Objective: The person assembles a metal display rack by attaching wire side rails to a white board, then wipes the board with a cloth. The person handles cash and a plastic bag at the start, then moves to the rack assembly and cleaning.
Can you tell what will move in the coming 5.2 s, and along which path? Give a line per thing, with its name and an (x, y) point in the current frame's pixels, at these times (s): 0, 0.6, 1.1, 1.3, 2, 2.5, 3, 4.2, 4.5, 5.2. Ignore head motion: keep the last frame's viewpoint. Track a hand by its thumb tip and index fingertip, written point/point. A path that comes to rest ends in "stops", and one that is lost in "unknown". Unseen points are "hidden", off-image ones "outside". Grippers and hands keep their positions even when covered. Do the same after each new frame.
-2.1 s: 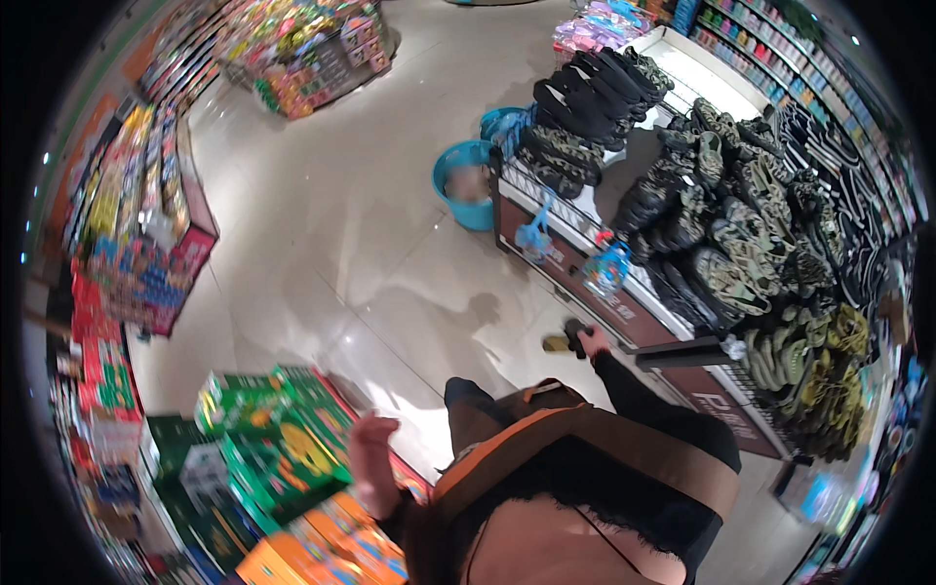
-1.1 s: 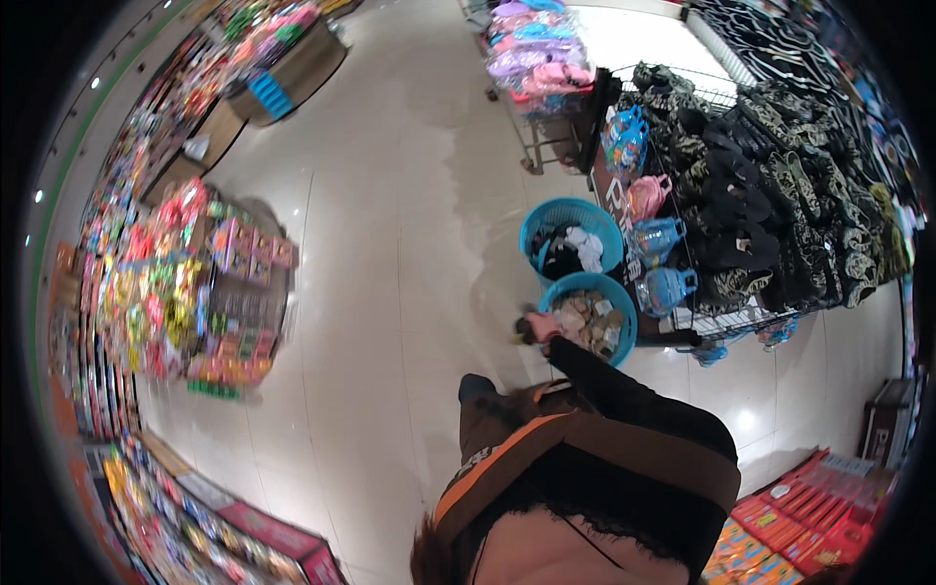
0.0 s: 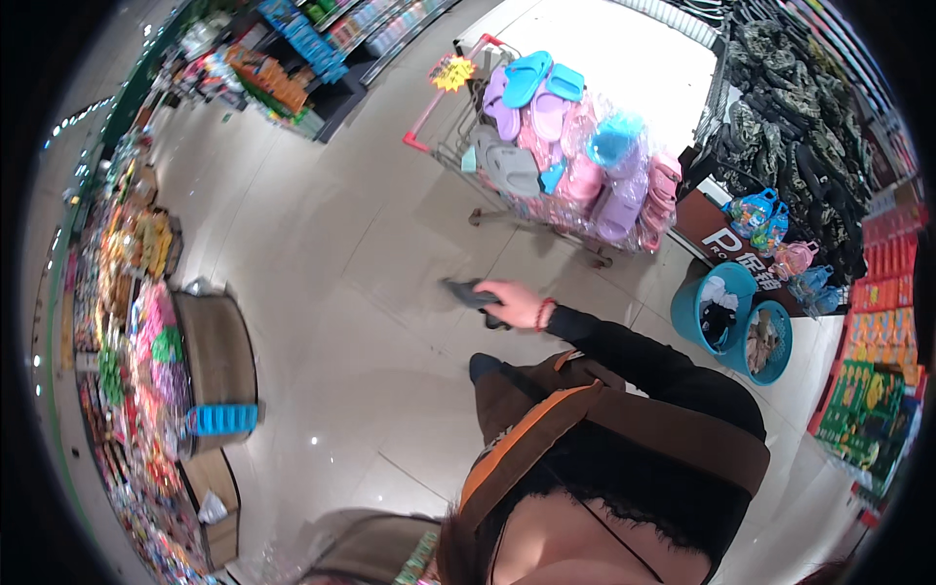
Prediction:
gray and yellow cleaning cloth: (477, 298) (346, 98) (399, 41) (463, 33) (474, 49) (536, 6) outside outside (513, 20) (490, 11)
left hand: (470, 440)/(472, 440) (269, 240)/(273, 244) (311, 169)/(314, 175) (318, 134)/(317, 139) outside outside outside outside outside outside
right hand: (488, 308)/(477, 292) (365, 93)/(368, 71) (422, 33)/(414, 31) (458, 33)/(467, 31) (477, 50)/(486, 51) (529, 2)/(537, 4) outside/(532, 1) outside (501, 18)/(512, 20) (475, 8)/(486, 8)

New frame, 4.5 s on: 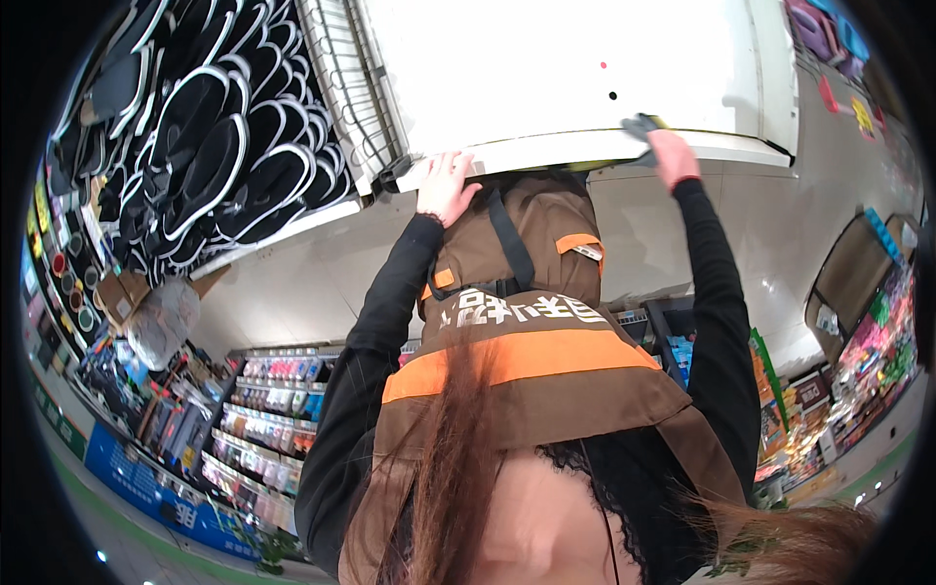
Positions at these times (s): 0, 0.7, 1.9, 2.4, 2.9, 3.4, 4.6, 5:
gray and yellow cleaning cloth: (645, 136) (739, 157) (755, 178) (697, 134) (578, 126) (617, 132) (645, 111) (537, 95)
long narrow white panel: (585, 148) (616, 156) (643, 145) (624, 144) (619, 147) (627, 142) (626, 125) (617, 128)
left hand: (475, 184)/(469, 155) (488, 198)/(506, 168) (562, 143)/(572, 113) (566, 143)/(553, 110) (544, 150)/(554, 146) (542, 166)/(543, 157) (577, 161)/(579, 159) (559, 141)/(569, 152)
right hand: (661, 156)/(650, 136) (746, 184)/(743, 165) (775, 177)/(780, 158) (681, 139)/(711, 114) (556, 137)/(543, 96) (613, 146)/(579, 114) (629, 124)/(631, 83) (508, 110)/(490, 74)

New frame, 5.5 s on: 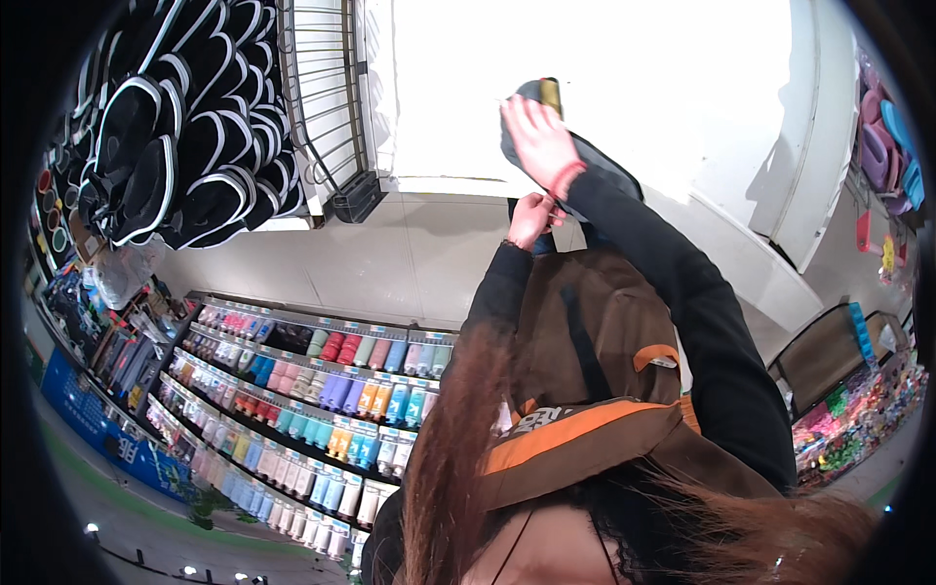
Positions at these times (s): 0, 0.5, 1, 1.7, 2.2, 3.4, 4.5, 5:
gray and yellow cleaning cloth: (556, 142) (703, 238) (600, 165) (720, 235) (775, 282) (765, 275) (747, 246) (750, 272)
long narrow white panel: (622, 186) (633, 201) (651, 205) (676, 217) (688, 223) (713, 236) (705, 231) (713, 236)
left hand: (549, 192)/(555, 204) (542, 192)/(543, 199) (521, 181)/(524, 188) (495, 165)/(521, 175) (509, 161)/(527, 160) (638, 239)/(677, 162) (623, 229)/(662, 147) (621, 224)/(666, 148)
right hand: (525, 134)/(512, 103) (705, 225)/(715, 199) (574, 147)/(578, 131) (710, 224)/(725, 203) (769, 276)/(797, 268) (746, 257)/(772, 247) (742, 225)/(768, 217) (759, 259)/(768, 280)

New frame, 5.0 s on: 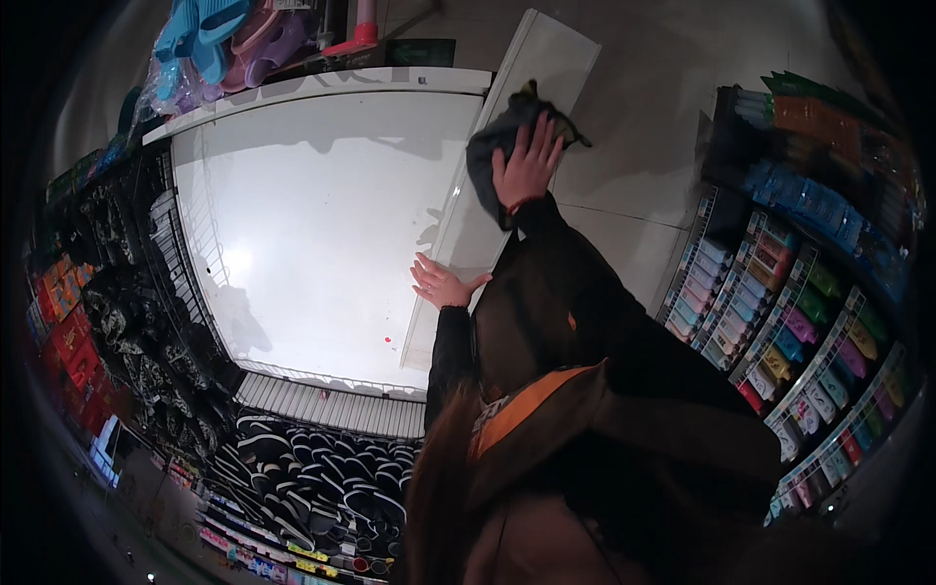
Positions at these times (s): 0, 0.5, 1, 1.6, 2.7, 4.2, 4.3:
gray and yellow cleaning cloth: (515, 152) (532, 79) (543, 38) (522, 101) (549, 40) (688, 166) (685, 172)
long narrow white panel: (484, 202) (486, 198) (492, 182) (479, 214) (488, 183) (488, 208) (488, 211)
left hand: (489, 277)/(415, 255) (485, 281)/(412, 257) (482, 282)/(411, 256) (475, 290)/(404, 266) (468, 293)/(399, 266) (488, 286)/(416, 255) (488, 286)/(416, 255)
right hand: (497, 140)/(527, 111) (488, 71)/(520, 37) (505, 21)/outside (483, 115)/(518, 75) (501, 27)/(542, 1) (715, 137)/(693, 127) (710, 140)/(689, 132)

